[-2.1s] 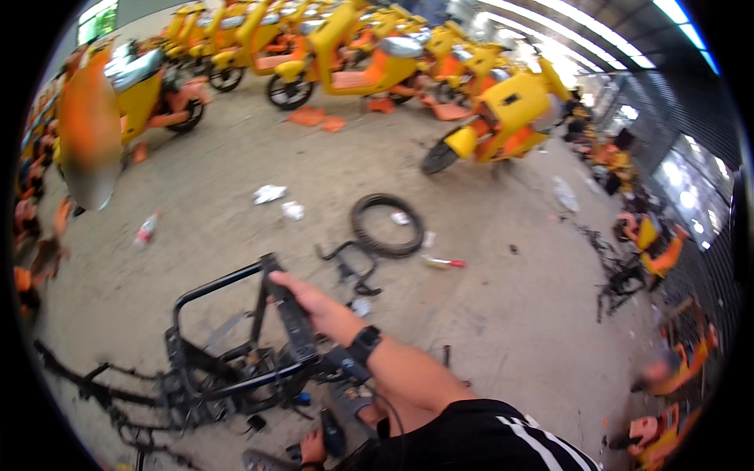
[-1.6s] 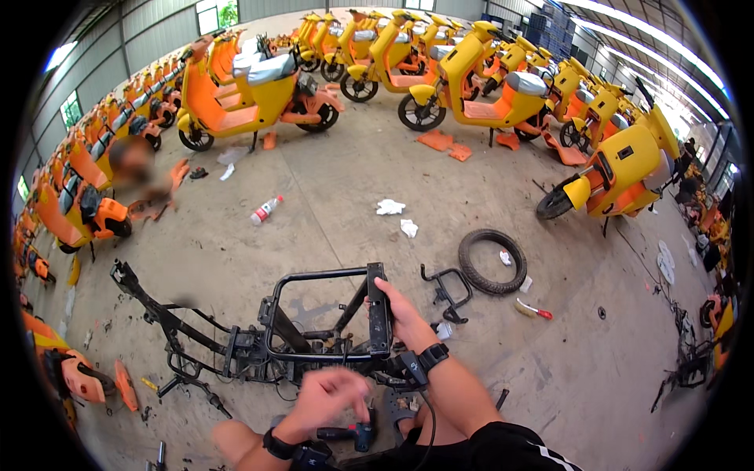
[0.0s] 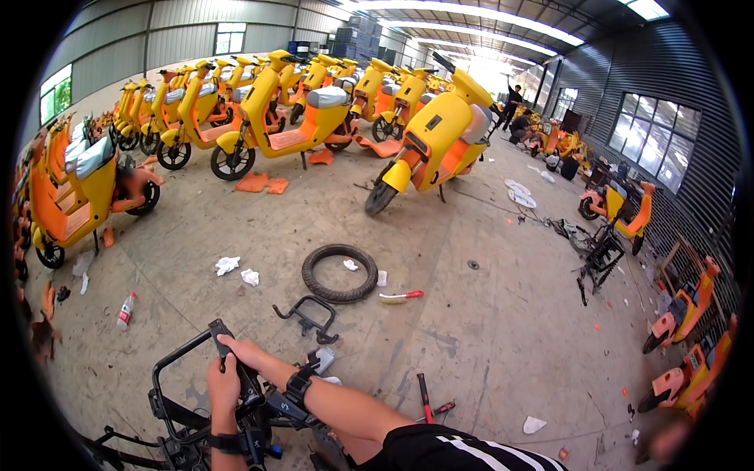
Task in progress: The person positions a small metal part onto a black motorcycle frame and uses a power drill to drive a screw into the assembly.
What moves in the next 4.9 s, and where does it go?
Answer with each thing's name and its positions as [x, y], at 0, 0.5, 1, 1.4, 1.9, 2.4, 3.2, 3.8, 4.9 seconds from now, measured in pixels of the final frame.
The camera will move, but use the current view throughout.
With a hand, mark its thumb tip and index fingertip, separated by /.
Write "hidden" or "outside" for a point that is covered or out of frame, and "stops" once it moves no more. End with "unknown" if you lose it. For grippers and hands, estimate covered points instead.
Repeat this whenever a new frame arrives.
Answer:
black motorcycle frame: [194, 433] [193, 434] [194, 433] [192, 432] [179, 429] [174, 424] [191, 428] [185, 424] [179, 424]
left hand: [229, 354]/[232, 364] [230, 355]/[230, 368] [232, 358]/[233, 365] [222, 358]/[232, 366] [224, 360]/[227, 364] [226, 362]/[228, 361] [242, 355]/[245, 353] [242, 357]/[245, 356] [233, 364]/[234, 364]
right hand: [220, 335]/[225, 357] [222, 338]/[225, 358] [221, 339]/[224, 357] [223, 340]/[226, 359] [222, 340]/[227, 361] [226, 338]/[227, 357] [264, 347]/[252, 358] [258, 349]/[250, 359] [247, 352]/[241, 362]

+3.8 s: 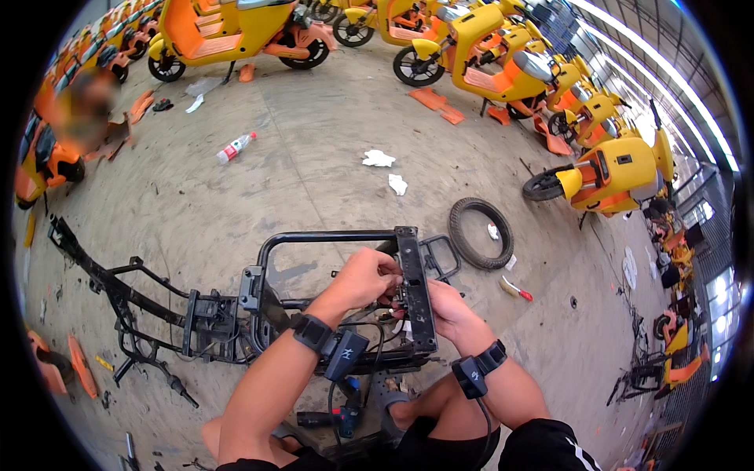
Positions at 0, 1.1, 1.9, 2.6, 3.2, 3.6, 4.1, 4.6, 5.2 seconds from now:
left hand: [396, 279]/[398, 278] [381, 281]/[381, 281] [379, 279]/[379, 279] stops
right hand: [415, 278]/[397, 283] [395, 272]/[379, 278] stops

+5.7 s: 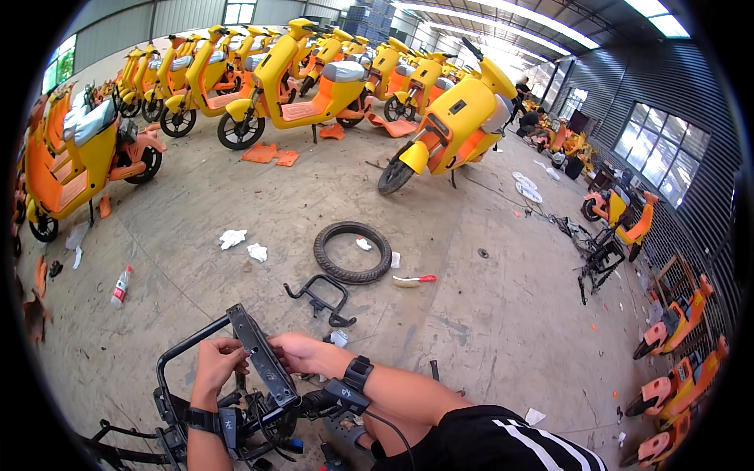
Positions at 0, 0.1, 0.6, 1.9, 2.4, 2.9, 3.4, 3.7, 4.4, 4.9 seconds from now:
right hand: [263, 343]/[255, 351] [263, 343]/[255, 351] [263, 343]/[257, 352] [271, 340]/[258, 350] stops

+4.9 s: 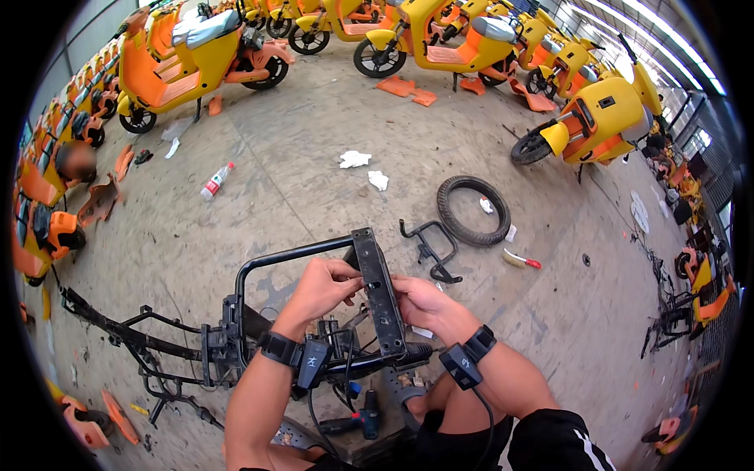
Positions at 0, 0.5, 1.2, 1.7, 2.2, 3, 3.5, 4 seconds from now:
left hand: [363, 284]/[362, 284] [364, 285]/[367, 278] [360, 285]/[358, 285] [351, 285]/[350, 283] stops
right hand: [385, 279]/[369, 282] [386, 279]/[369, 282] [379, 279]/[363, 281] [370, 276]/[358, 280] stops

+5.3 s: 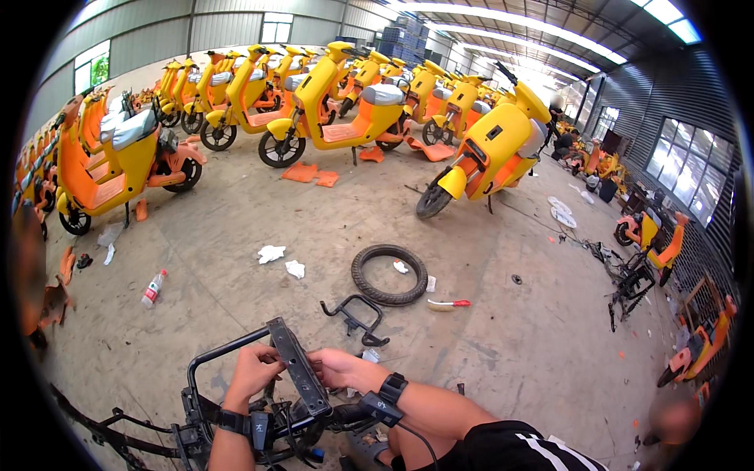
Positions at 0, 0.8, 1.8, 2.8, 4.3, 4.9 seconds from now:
black motorcycle frame: [206, 426] [204, 424] [206, 420] [204, 422] [223, 430] [220, 428]
left hand: [287, 364]/[284, 360] [286, 365]/[284, 361] [285, 365]/[285, 361] [282, 366]/[279, 362] [220, 440]/[205, 428] [210, 441]/[211, 434]
right hand: [302, 356]/[293, 364] [304, 358]/[296, 366] [306, 356]/[296, 362] [300, 355]/[289, 363] [296, 341]/[282, 356] [292, 342]/[282, 359]

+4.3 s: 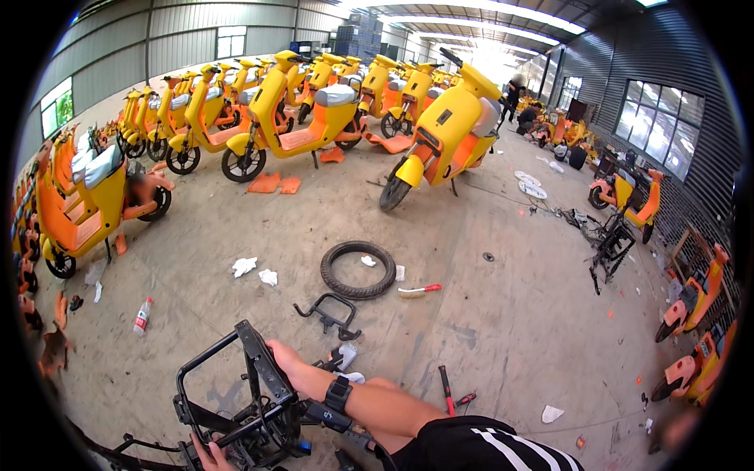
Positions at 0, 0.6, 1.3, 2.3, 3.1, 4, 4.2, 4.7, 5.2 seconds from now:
left hand: [211, 443]/[198, 435] [206, 448]/[207, 442] [226, 454]/[215, 448] [223, 450]/[214, 450] [228, 452]/[203, 444] [228, 452]/[205, 444] [226, 452]/[205, 444] [226, 452]/[204, 443] [256, 458]/[249, 453]

